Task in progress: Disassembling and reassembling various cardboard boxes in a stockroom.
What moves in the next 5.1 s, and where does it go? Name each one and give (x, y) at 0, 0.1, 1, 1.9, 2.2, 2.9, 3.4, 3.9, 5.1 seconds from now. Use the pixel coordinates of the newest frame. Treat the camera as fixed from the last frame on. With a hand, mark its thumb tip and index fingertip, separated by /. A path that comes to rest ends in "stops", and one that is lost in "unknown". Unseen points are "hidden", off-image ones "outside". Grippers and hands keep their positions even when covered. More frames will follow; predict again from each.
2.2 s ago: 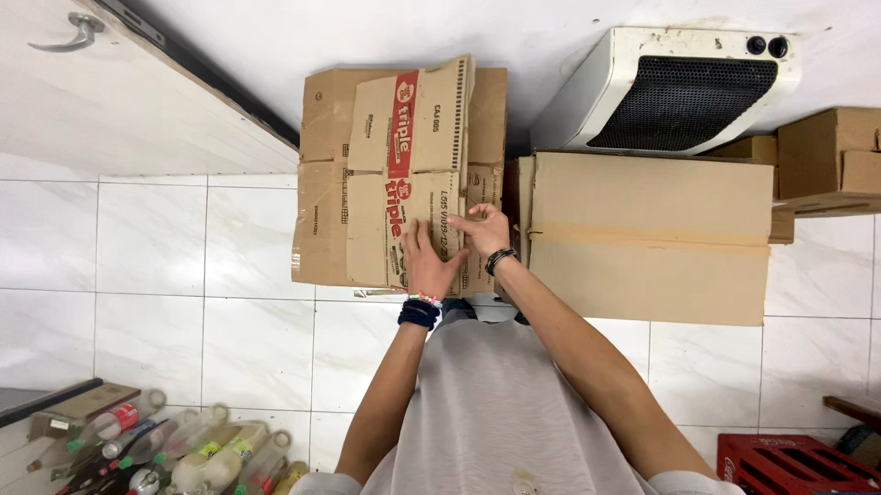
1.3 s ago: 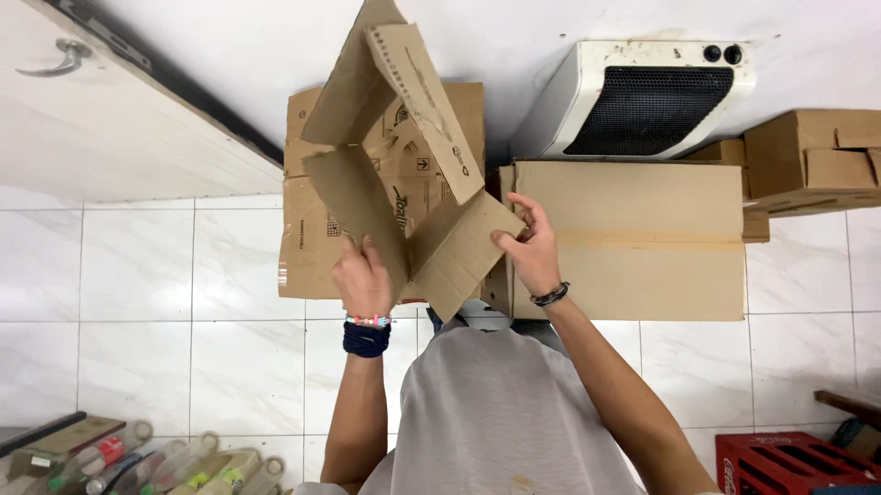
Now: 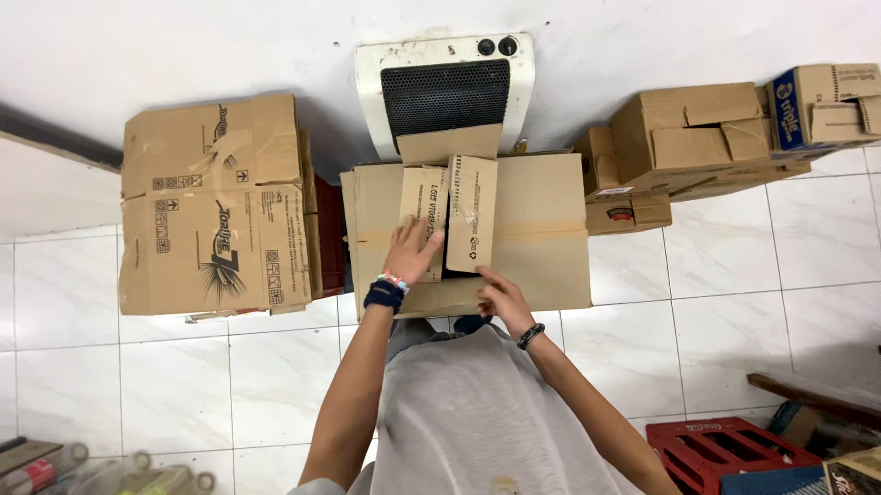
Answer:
small cardboard box with red triple label: (449, 220) (445, 220) (450, 227) (448, 236) (451, 236) (440, 230) (411, 257) (410, 252) (424, 253)
left hand: (447, 231)/(422, 219) (420, 236)/(414, 228) (449, 233)/(410, 196) (421, 199)/(400, 190) (432, 211)/(405, 184) (410, 207)/(384, 205) (365, 268)/(353, 285) (399, 271)/(379, 279) (437, 207)/(429, 201)
right hand: (479, 292)/(478, 271) (483, 281)/(473, 271) (436, 196)/(461, 176) (447, 223)/(447, 225) (478, 245)/(511, 230) (479, 233)/(490, 215) (414, 240)/(448, 201) (429, 228)/(437, 190) (450, 248)/(455, 228)

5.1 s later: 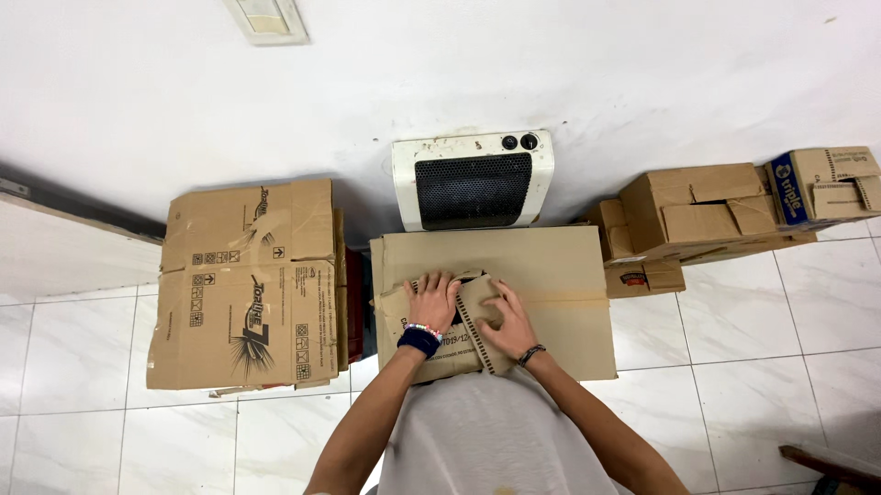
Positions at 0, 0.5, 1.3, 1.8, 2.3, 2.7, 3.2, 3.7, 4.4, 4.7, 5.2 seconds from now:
small cardboard box with red triple label: (447, 326) (456, 322) (448, 275) (450, 313) (457, 310) (453, 309) (458, 312) (466, 307) (470, 321) (478, 320) (474, 312)
left hand: (461, 280)/(451, 273) (450, 302)/(447, 290) (373, 266)/(385, 265) (438, 337)/(421, 319) (451, 299)/(414, 280) (437, 291)/(405, 278) (437, 295)/(412, 279) (455, 319)/(420, 296) (471, 312)/(462, 290) (476, 306)/(471, 275) (473, 267)/(462, 263)
right hand: (474, 321)/(479, 302) (506, 300)/(508, 280) (535, 262)/(509, 268) (464, 352)/(474, 334) (464, 297)/(473, 284) (462, 273)/(460, 273) (454, 315)/(459, 302) (501, 322)/(524, 295) (472, 296)/(480, 273) (481, 286)/(485, 271) (478, 275)/(486, 255)

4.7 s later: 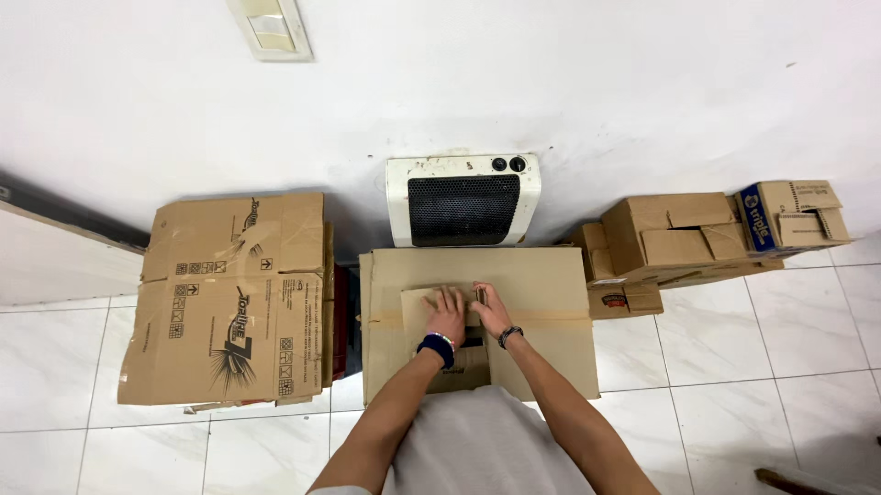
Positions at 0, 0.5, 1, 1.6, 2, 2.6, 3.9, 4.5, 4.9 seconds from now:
small cardboard box with red triple label: (465, 336) (461, 328) (458, 313) (454, 295) (444, 283) (473, 279) (719, 301) (798, 240) (830, 210)
left hand: (463, 322)/(459, 292) (461, 284)/(450, 279) (452, 255)/(448, 266) (459, 317)/(457, 285) (433, 290)/(405, 278) (449, 293)/(427, 264) (708, 313)/(662, 289) (791, 242)/(740, 226) (831, 213)/(779, 202)
right hand: (469, 303)/(472, 287) (467, 290)/(475, 272) (464, 286)/(462, 265) (465, 313)/(501, 275) (457, 287)/(483, 273) (491, 291)/(516, 275) (759, 333)/(760, 320) (842, 262)/(839, 255) (876, 226)/(867, 218)

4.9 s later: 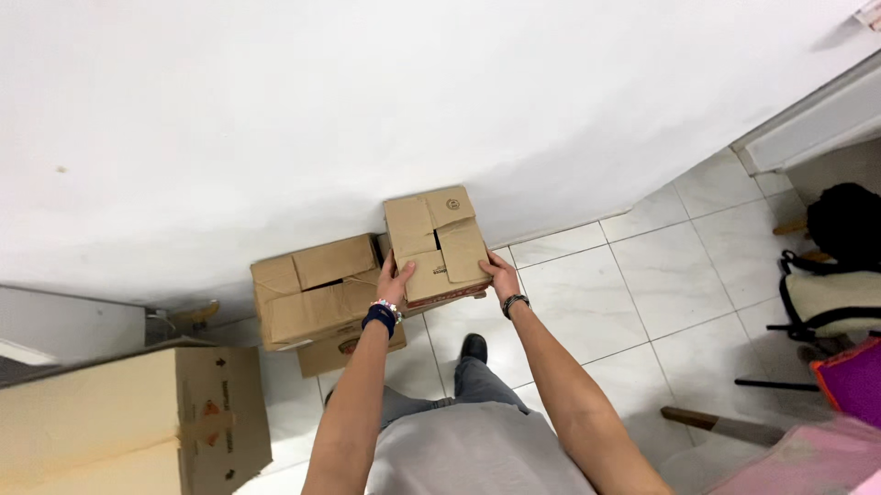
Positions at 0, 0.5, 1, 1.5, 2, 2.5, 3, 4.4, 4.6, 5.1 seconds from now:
small cardboard box with red triple label: (436, 245) (432, 250) (444, 229) (433, 234) stops
left hand: (421, 254)/(396, 242) (424, 271)/(434, 279) (393, 264)/(381, 278) (408, 248)/(379, 250) (397, 247)/(381, 257) (380, 254)/(370, 266) (341, 383)/(341, 397) outside outside outside
right hand: (478, 257)/(486, 243) (479, 222)/(481, 205) (474, 216)/(488, 202) (462, 228)/(475, 213) (458, 232)/(476, 226) (478, 234)/(499, 229) (445, 299)/(453, 299) (158, 439)/(188, 417) (141, 486)/(168, 456) outside/(178, 466)

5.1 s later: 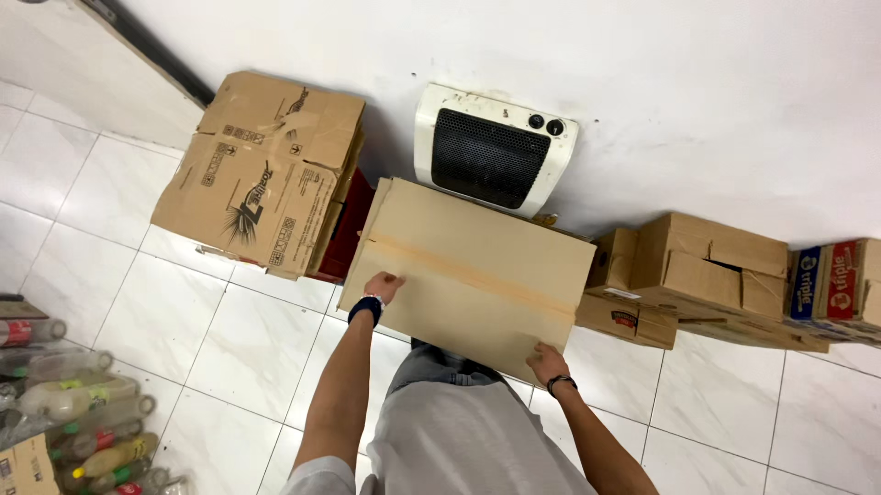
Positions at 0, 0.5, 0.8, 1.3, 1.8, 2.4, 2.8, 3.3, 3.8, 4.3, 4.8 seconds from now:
brown Fortune 7 cardboard box: (263, 172) (263, 172) (284, 175) (287, 176) (255, 171) (233, 184) (236, 187) (370, 243) (473, 275) (476, 255) (490, 248)
left hand: (411, 274)/(397, 275) (307, 237)/(298, 238) (222, 234)/(203, 240) (229, 232)/(205, 242) (244, 228)/(203, 203) (207, 223)/(200, 200) (150, 225)/(150, 218) (242, 268)/(245, 281) (373, 239)/(377, 241) (408, 240)/(407, 189) (458, 259)/(462, 242)
right hand: (523, 355)/(534, 344) (441, 292)/(456, 286) (336, 237)/(358, 232) (315, 215)/(346, 217) (283, 203)/(295, 206) (257, 192)/(276, 184) (330, 246)/(362, 219) (508, 285)/(524, 262) (592, 297)/(615, 267) (529, 275)/(560, 238) (503, 255)/(534, 228)

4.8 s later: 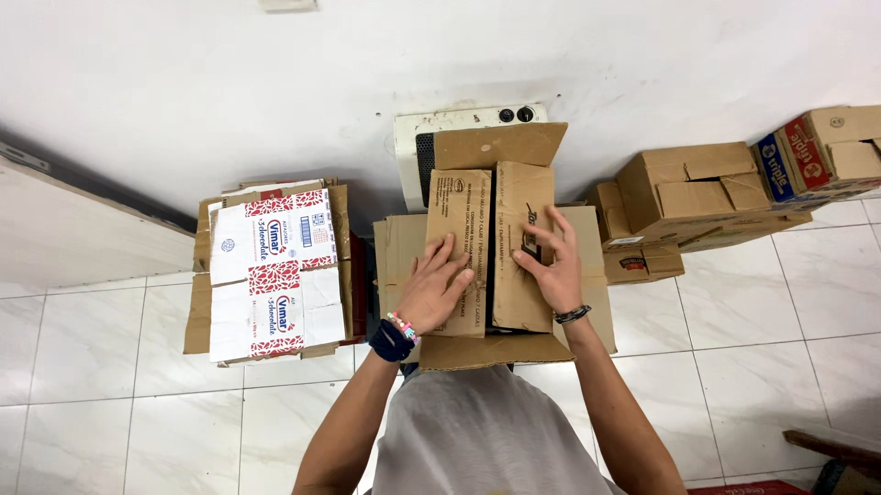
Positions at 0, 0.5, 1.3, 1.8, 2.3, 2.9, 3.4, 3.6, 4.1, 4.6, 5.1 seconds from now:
brown Fortune 7 cardboard box: (491, 250) (467, 249) (484, 254) (511, 330) (487, 322) (480, 319) (480, 319) (475, 317) (477, 314) (472, 315) (471, 304)
left hand: (473, 271)/(467, 255) (421, 257)/(438, 239) (373, 193)/(380, 184) (441, 222)/(440, 222) (430, 273)/(412, 275) (510, 316)/(504, 259) (495, 271)/(488, 265) (492, 267)/(483, 273) (485, 258)/(473, 273) (507, 313)/(513, 282) (448, 264)/(435, 240)
right hand: (512, 251)/(527, 217) (473, 319)/(536, 283) (426, 381)/(443, 350) (432, 379)/(452, 369) (596, 324)/(616, 304) (523, 274)/(523, 246) (499, 316)/(504, 289) (501, 317)/(503, 290) (494, 315)/(500, 294) (535, 324)/(556, 295) (522, 359)/(542, 306)

